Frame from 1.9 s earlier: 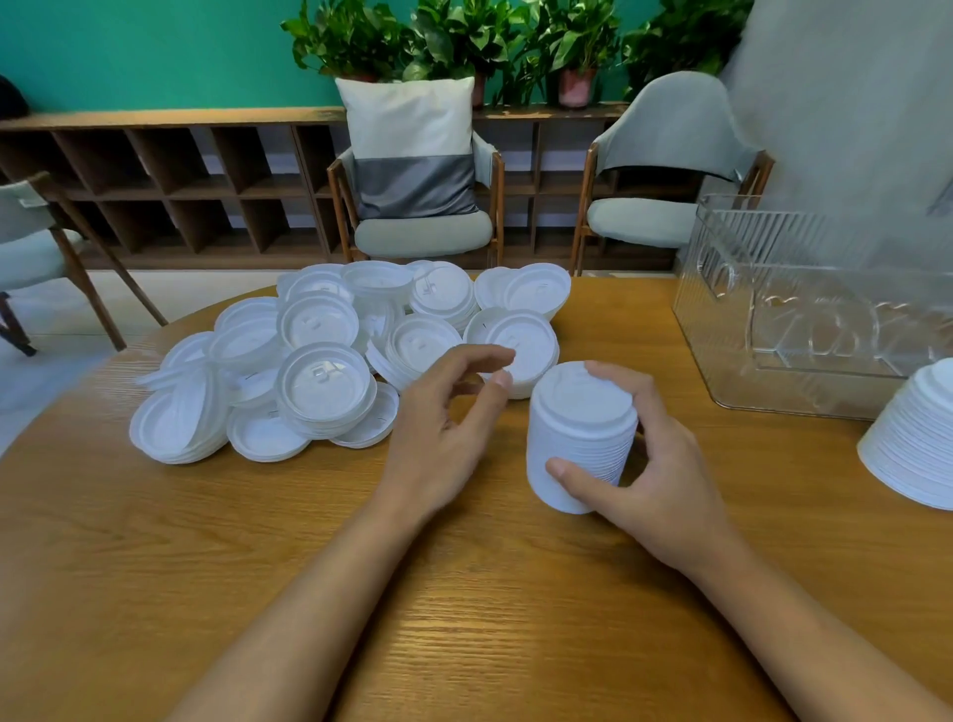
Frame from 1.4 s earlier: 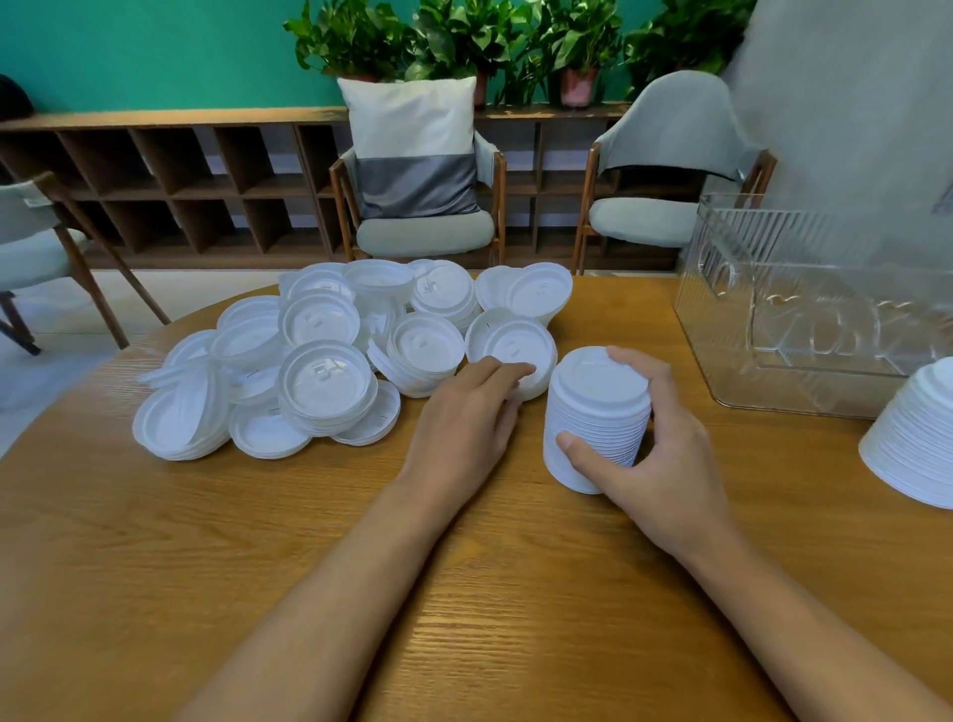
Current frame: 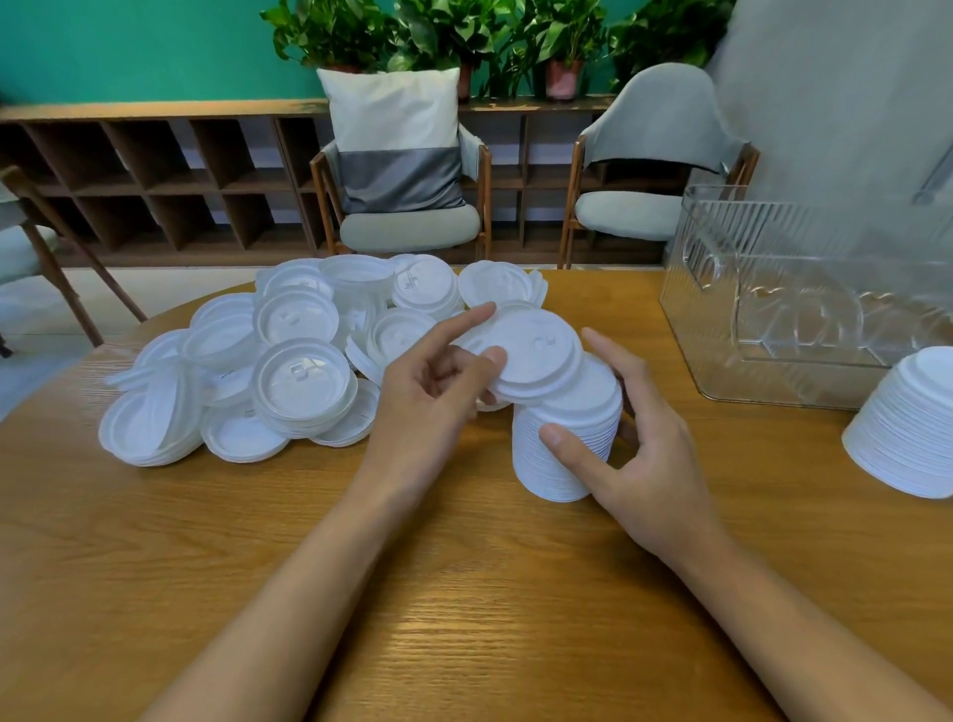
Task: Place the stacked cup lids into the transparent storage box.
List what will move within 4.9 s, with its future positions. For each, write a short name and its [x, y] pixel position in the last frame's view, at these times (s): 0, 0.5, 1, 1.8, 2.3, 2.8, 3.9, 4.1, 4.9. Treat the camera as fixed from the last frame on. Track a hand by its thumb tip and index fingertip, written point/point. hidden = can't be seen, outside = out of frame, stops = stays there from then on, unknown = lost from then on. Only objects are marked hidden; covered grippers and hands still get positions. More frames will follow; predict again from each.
tall stack of white cup lids: [564, 436] [553, 452] [548, 449] [546, 449] [560, 439] [575, 428] [565, 442] [561, 446] [552, 449]
white cup lid: [529, 353] [547, 389] [551, 391] [549, 395] [566, 396] [579, 386] hidden hidden hidden
white cup lid: hidden hidden hidden hidden [492, 366] [486, 369] [559, 375] [558, 383] [553, 390]
left hand: [493, 355]/[494, 311] [530, 415]/[540, 333] [588, 423]/[538, 357] [596, 420]/[549, 366] [480, 352]/[513, 357] [489, 408]/[499, 388] [545, 375]/[528, 352] [540, 383]/[531, 352] [581, 418]/[550, 347]
right hand: [551, 432]/[584, 336] [543, 451]/[564, 355] [535, 456]/[567, 346] [537, 458]/[560, 355] [533, 466]/[567, 364] [552, 450]/[585, 355] [549, 437]/[584, 337] [549, 443]/[574, 351] [536, 450]/[568, 348]

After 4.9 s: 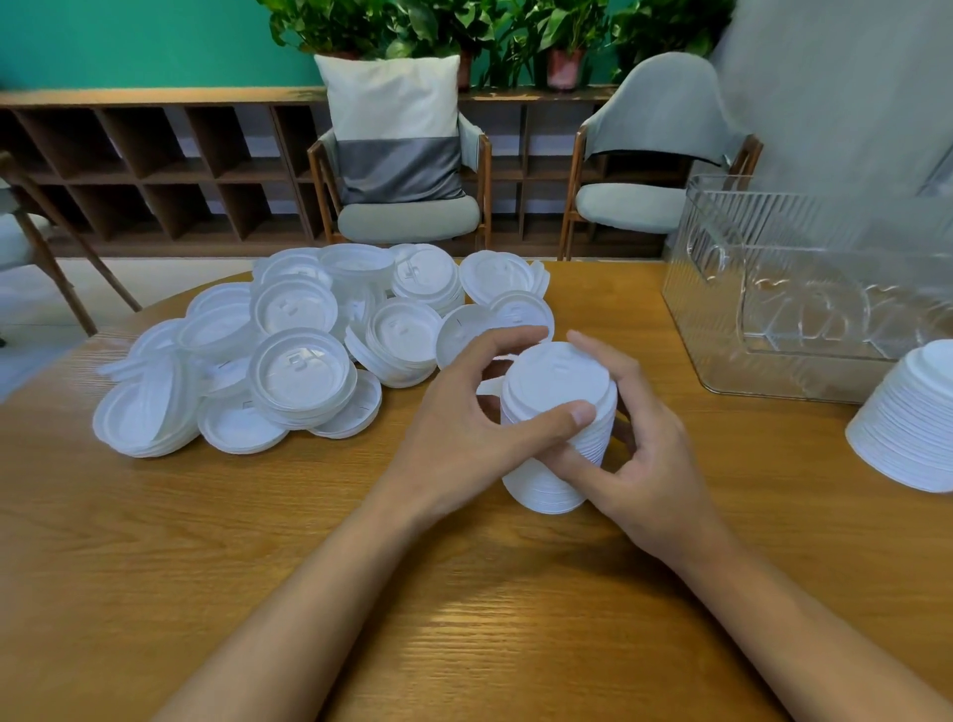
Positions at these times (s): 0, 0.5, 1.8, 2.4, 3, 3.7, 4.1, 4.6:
tall stack of white cup lids: [555, 441] [553, 442] [579, 426] [573, 437] [560, 449] [556, 448] [557, 449] [584, 424]
white cup lid: [557, 381] [558, 390] [583, 381] hidden hidden hidden hidden hidden
white cup lid: hidden hidden [493, 333] [561, 360] [553, 382] [560, 388] [563, 395] [591, 375]
left hand: [585, 409]/[554, 337] [586, 426]/[550, 352] [487, 355]/[475, 322] [527, 361]/[531, 330] [559, 412]/[545, 326] [574, 424]/[547, 347] [569, 425]/[546, 359] [498, 410]/[509, 382]
right hand: [539, 442]/[572, 338] [536, 461]/[561, 354] [562, 435]/[589, 349] [554, 432]/[600, 320] [545, 450]/[584, 332] [542, 454]/[577, 333] [539, 463]/[565, 359] [563, 440]/[597, 346]

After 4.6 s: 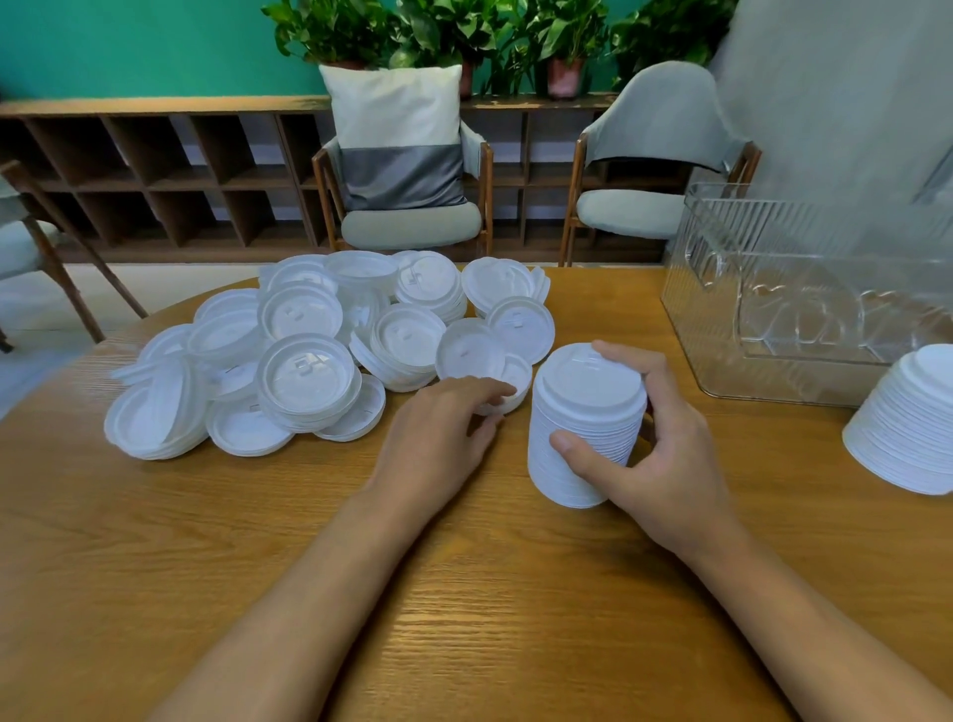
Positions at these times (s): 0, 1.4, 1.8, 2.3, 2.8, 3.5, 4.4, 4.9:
tall stack of white cup lids: [584, 427] [566, 440] [562, 444] [560, 444] [574, 428] stops
white cup lid: [500, 381] [571, 380] [566, 388] [567, 391] [580, 382] [580, 380] [579, 380] [587, 384]
white cup lid: [471, 351] [471, 351] [471, 351] [471, 351] [484, 386] [483, 391] [486, 327] [532, 338]
left hand: [500, 414]/[511, 386] [532, 362]/[548, 340] [584, 410]/[565, 345] [576, 418]/[562, 351] [491, 408]/[490, 370] [497, 426]/[515, 400] [457, 335]/[444, 289] [499, 344]/[497, 291]
right hand: [563, 442]/[596, 351] [556, 440]/[583, 342] [552, 443]/[578, 342] [542, 461]/[574, 354] [551, 452]/[589, 348] [548, 450]/[588, 349] [567, 433]/[589, 350] [562, 433]/[607, 320]

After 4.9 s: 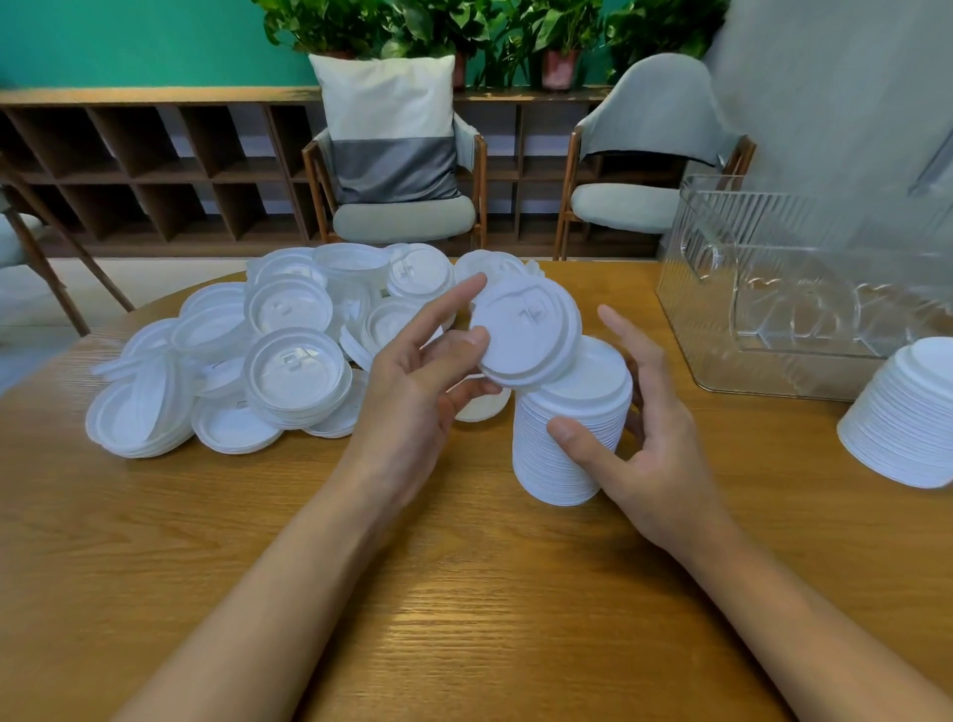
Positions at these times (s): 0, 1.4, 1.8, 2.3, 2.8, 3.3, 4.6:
tall stack of white cup lids: [569, 427] [553, 441] [553, 442] [552, 442] [573, 421] [574, 420] [558, 434]
white cup lid: [526, 330] [556, 377] [556, 382] [555, 385] [578, 370] [580, 370] hidden
white cup lid: [478, 396] [478, 396] [478, 396] [478, 396] [470, 387] [474, 361] [558, 376]
left hand: [492, 338]/[490, 283] [575, 403]/[555, 332] [597, 409]/[564, 339] [593, 416]/[562, 342] [490, 417]/[490, 395] [481, 384]/[486, 329] [573, 405]/[548, 329]
right hand: [557, 428]/[603, 313] [545, 443]/[579, 328] [546, 443]/[575, 340] [541, 457]/[574, 344] [555, 441]/[598, 335] [563, 424]/[602, 334] [549, 436]/[574, 334]

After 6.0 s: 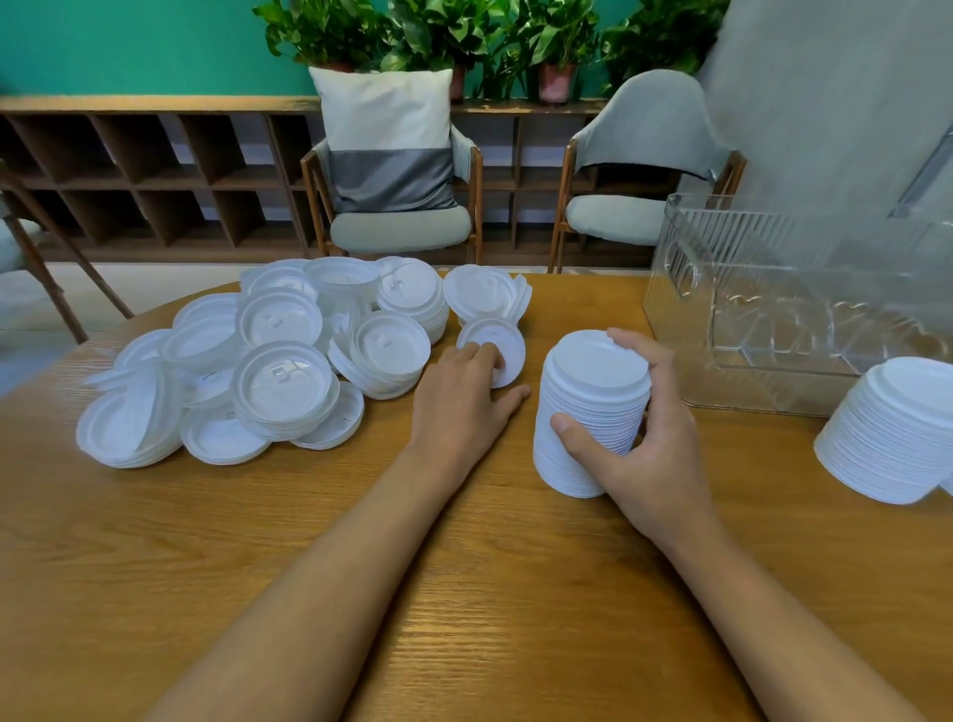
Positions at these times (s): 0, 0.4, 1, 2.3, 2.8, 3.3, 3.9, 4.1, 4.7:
tall stack of white cup lids: [590, 415] [587, 417] [568, 427] [557, 434] [563, 426] [751, 408] [791, 407] [798, 402] [798, 402]
white cup lid: [491, 351] [480, 350] [518, 337] [562, 385] [568, 376] [777, 354] [819, 357] [827, 353] [827, 353]
left hand: [525, 385]/[494, 372] [494, 381]/[482, 361] [494, 356]/[503, 296] [563, 414]/[548, 345] [485, 356]/[526, 357] [546, 450]/[534, 476] stops
right hand: [561, 422]/[607, 337] [570, 408]/[607, 335] [558, 421]/[602, 317] [535, 454]/[578, 340] [522, 489]/[599, 357] [688, 451]/[820, 347] [722, 444]/[898, 344] [734, 473]/[926, 374] [692, 472]/[716, 420]

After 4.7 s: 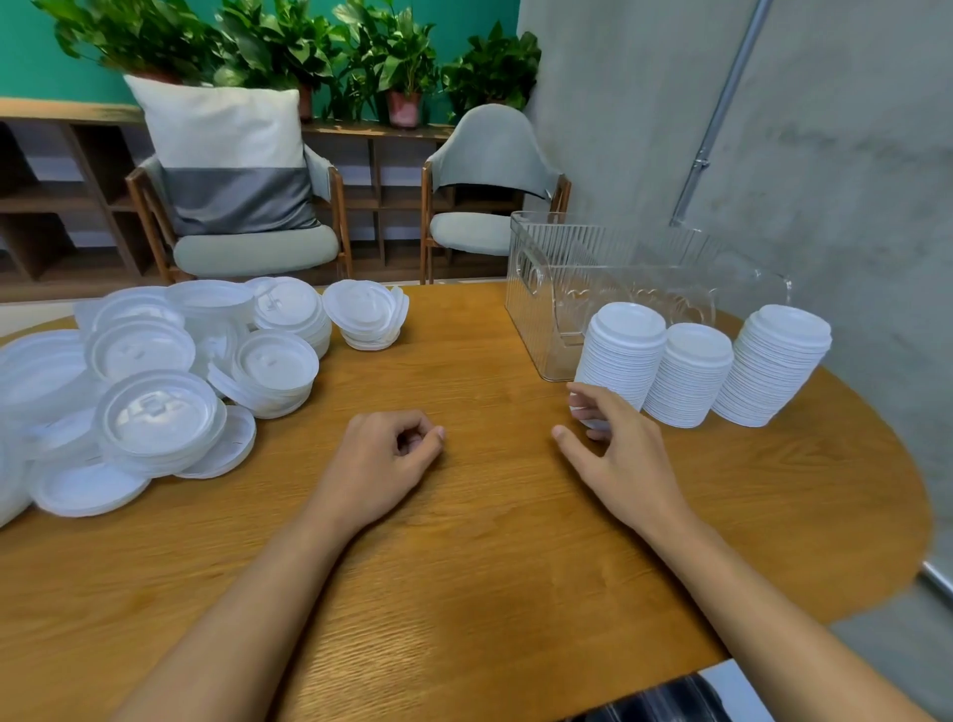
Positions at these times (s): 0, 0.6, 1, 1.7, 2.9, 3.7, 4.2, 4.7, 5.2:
small bunch of white cup lids: [362, 308] [362, 308] [362, 308] [353, 306] [392, 403] [367, 390] [392, 398] [444, 474] [406, 438]
white cup lid: hidden hidden hidden hidden hidden [433, 400] [459, 382] [474, 390] [474, 437]
left hand: [442, 432]/[435, 458] [411, 431]/[404, 453] [375, 417]/[369, 441] [381, 420]/[368, 444] [409, 432]/[377, 364] [386, 420]/[349, 360] [412, 433]/[372, 373] [464, 515]/[443, 439] [443, 466]/[395, 423]
right hand: [555, 429]/[566, 386] [454, 428]/[456, 388] [375, 359]/[414, 287] [339, 346]/[350, 280] [392, 463]/[376, 375] [422, 450]/[436, 361] [445, 425]/[467, 355] [459, 423]/[474, 354] [455, 477]/[457, 406]

